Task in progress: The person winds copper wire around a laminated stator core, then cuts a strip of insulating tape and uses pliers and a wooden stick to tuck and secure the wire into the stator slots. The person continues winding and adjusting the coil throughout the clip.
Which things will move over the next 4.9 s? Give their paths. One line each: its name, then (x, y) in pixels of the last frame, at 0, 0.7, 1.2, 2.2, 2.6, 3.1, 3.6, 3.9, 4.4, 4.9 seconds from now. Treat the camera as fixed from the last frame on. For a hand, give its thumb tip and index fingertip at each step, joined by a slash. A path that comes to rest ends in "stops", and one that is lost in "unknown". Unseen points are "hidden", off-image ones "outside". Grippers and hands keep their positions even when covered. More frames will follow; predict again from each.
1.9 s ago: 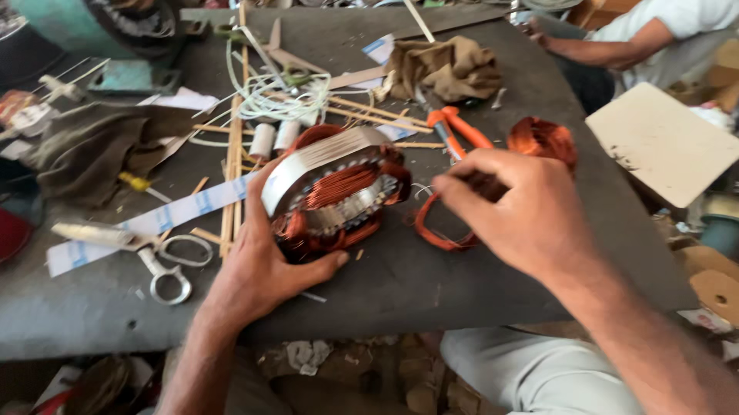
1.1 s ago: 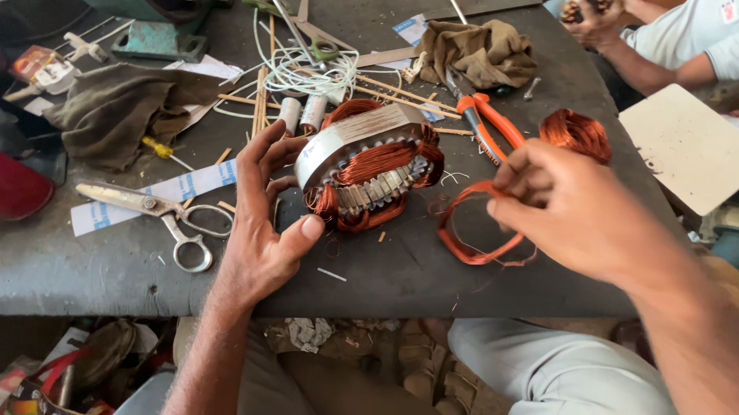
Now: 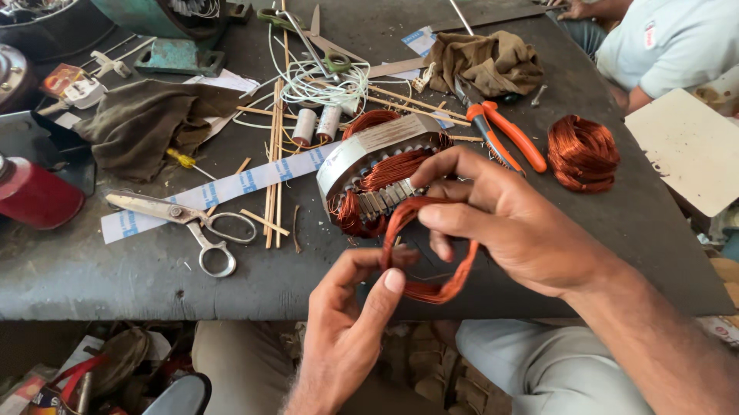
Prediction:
small copper wire coil loop: (430, 250) (407, 263) (407, 257) (420, 272) (421, 266) (417, 270) (403, 262) (392, 248) (408, 225) (478, 175)
left hand: (397, 276)/(405, 260) (390, 271)/(382, 234) (370, 255)/(381, 239) (394, 239)/(402, 235) (390, 236)/(394, 228) (393, 229)/(383, 226) (358, 231)/(349, 228) (338, 224)/(337, 217) (347, 201)/(363, 195) (373, 256)/(342, 238)
right hand: (432, 214)/(415, 190) (405, 257)/(397, 215) (412, 245)/(417, 225) (426, 253)/(421, 236) (429, 264)/(420, 227) (419, 258)/(417, 231) (429, 260)/(421, 250) (433, 275)/(441, 222) (408, 300)/(408, 265) (465, 256)/(471, 224)

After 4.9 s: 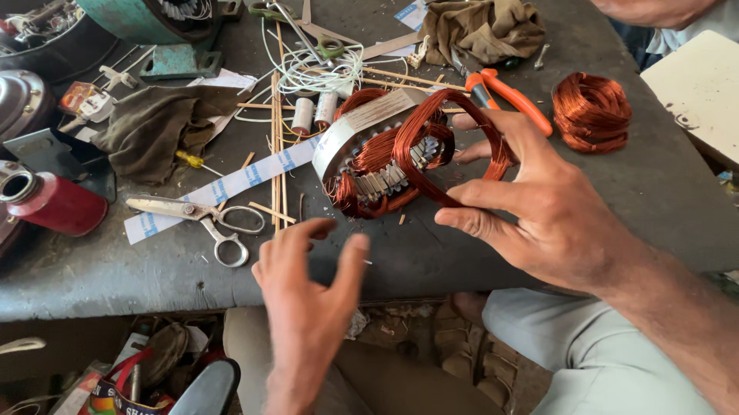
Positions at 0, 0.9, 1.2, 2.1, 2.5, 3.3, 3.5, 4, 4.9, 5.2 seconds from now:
small copper wire coil loop: (450, 150) (448, 155) (447, 157) (437, 181) (403, 212) (360, 206) (360, 207) (403, 201) (389, 242) (394, 244)
left hand: (357, 242)/(327, 227) (354, 244)/(311, 227) (368, 242)/(344, 238) (371, 235)/(361, 195) (343, 221)/(392, 233) (289, 205)/(329, 220) (296, 209)/(338, 224) (352, 213)/(395, 218) (356, 308)/(336, 256) (368, 299)/(331, 262)
right hand: (442, 234)/(448, 201) (443, 237)/(453, 208) (441, 239)/(453, 214) (444, 263)/(442, 228) (425, 286)/(414, 250) (493, 212)/(491, 192) (567, 144)/(569, 121) (398, 271)/(385, 216) (427, 304)/(447, 252) (434, 290)/(461, 249)

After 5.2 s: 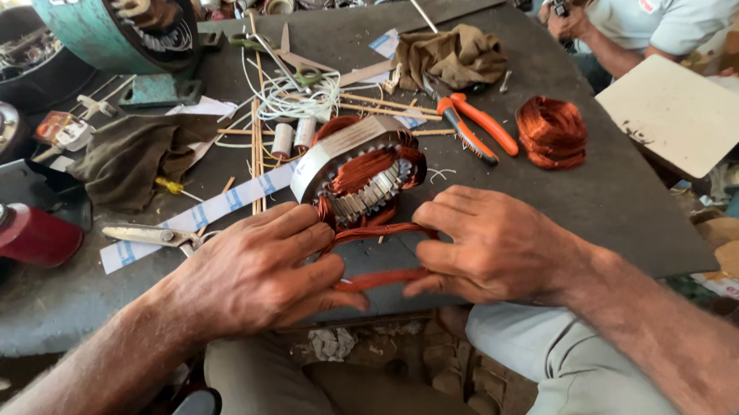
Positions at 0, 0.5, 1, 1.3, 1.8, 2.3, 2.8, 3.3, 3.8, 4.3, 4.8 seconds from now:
small copper wire coil loop: (379, 256) (364, 263) (377, 240) (404, 214) (380, 217) (381, 222) (376, 245) (380, 254) (380, 246) stops
left hand: (356, 309)/(320, 276) (375, 298)/(338, 274) (361, 294)/(326, 272) (379, 263)/(348, 194) (344, 228)/(383, 220) (324, 220)/(354, 246) (320, 249)/(339, 273) (319, 259)/(336, 280) (311, 260)/(326, 282) (320, 252)/(335, 273) (317, 248)/(335, 270)
right hand: (419, 298)/(442, 258) (391, 290)/(388, 261) (407, 281)/(405, 246) (400, 259)/(401, 234) (387, 257)/(376, 228) (388, 266)/(386, 231) (426, 235)/(437, 203) (497, 154)/(518, 132) (618, 90)/(642, 82) (596, 108)/(617, 103) (510, 168)/(529, 158)

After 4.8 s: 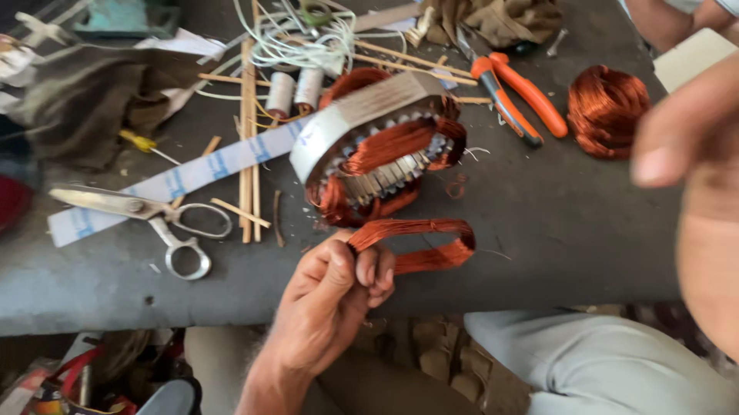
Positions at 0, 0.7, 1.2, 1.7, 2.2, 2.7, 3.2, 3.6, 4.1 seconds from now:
laminated stator core with copper windings: (375, 144) (375, 144) (375, 144) (382, 160) (333, 181) (336, 166) (348, 190) (343, 199) (344, 220)
small copper wire coil loop: (412, 246) (421, 230) (446, 214) (415, 233) (403, 205) (396, 200) (391, 207) (393, 212) (420, 224)
left hand: (334, 246)/(355, 275) (354, 231)/(397, 265) (417, 155)/(384, 148) (438, 161)/(387, 96) (328, 199)/(285, 137) (349, 201)/(301, 147) (256, 180)/(295, 171) (322, 205)/(337, 175) (307, 216)/(339, 204)
right hand: (592, 168)/(613, 157) (434, 282)/(419, 241) (437, 266)/(435, 241) (422, 282)/(422, 255) (413, 255)/(416, 232) (395, 247)/(396, 218) (382, 241)/(386, 214) (378, 245)/(386, 219) (398, 254)/(391, 209)

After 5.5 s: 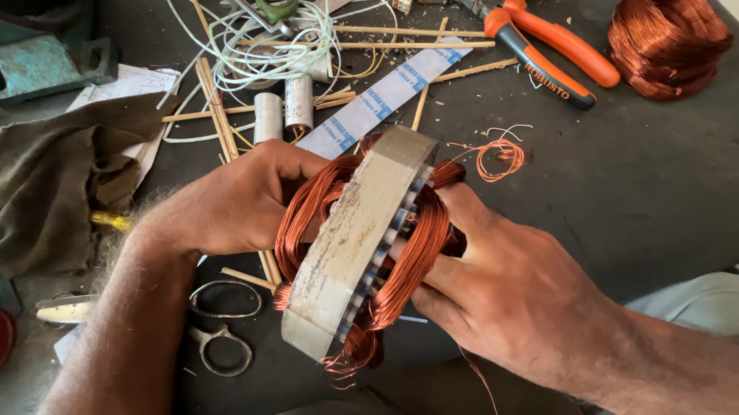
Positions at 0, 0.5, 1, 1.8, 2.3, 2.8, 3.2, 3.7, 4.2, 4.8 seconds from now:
laminated stator core with copper windings: (360, 244) (361, 246) (357, 245) (361, 247) (359, 242) (360, 242) (365, 245) (355, 245) (351, 244) (345, 242)
small copper wire coil loop: (453, 242) (453, 245) (446, 248) (453, 248) (450, 244) (446, 252) (457, 243) (447, 241) (440, 237) (439, 237)
left hand: (344, 239)/(365, 210) (340, 251)/(358, 220) (342, 241)/(353, 205) (341, 247)/(352, 214) (346, 241)/(361, 202) (345, 242)/(363, 211) (345, 255)/(367, 211) (346, 250)/(369, 212) (342, 231)/(368, 193) (335, 249)/(363, 197)
right hand: (408, 306)/(403, 262) (416, 301)/(400, 251) (421, 298)/(421, 248) (410, 301)/(414, 262) (416, 303)/(409, 268) (411, 299)/(423, 247) (411, 295)/(421, 252) (422, 291)/(425, 255) (416, 290)/(417, 256) (416, 286)/(415, 249)

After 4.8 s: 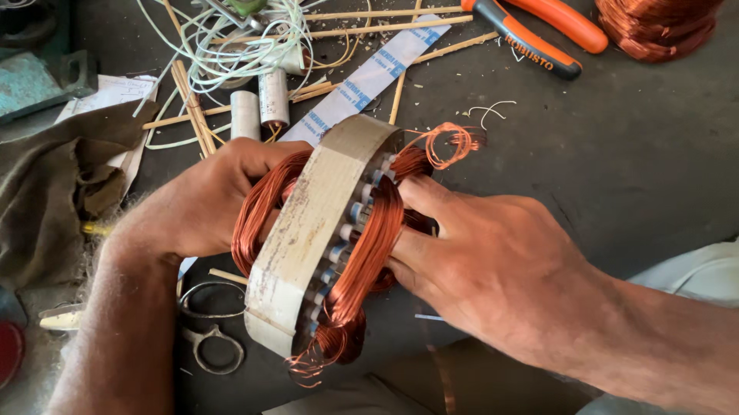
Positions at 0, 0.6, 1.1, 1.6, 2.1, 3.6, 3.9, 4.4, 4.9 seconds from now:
laminated stator core with copper windings: (322, 235) (334, 238) (336, 236) (344, 238) (333, 241) stops
small copper wire coil loop: (419, 222) (431, 228) (431, 226) (441, 229) (424, 239) (432, 222) (432, 231) (425, 243) (432, 233)
left hand: (314, 243)/(341, 187) (323, 238)/(343, 195) (324, 240)/(346, 195) (322, 239)/(348, 195) (320, 248)/(339, 202) (324, 237)/(334, 212) (315, 239)/(326, 212) (318, 243)/(342, 181) (324, 240)/(341, 202)
right hand: (397, 275)/(392, 238) (406, 275)/(406, 242) (401, 276)/(395, 236) (404, 281)/(397, 241) (415, 282)/(408, 246) (392, 272)/(387, 229) (405, 293)/(408, 261) (424, 296)/(422, 278) (395, 283)/(395, 255)

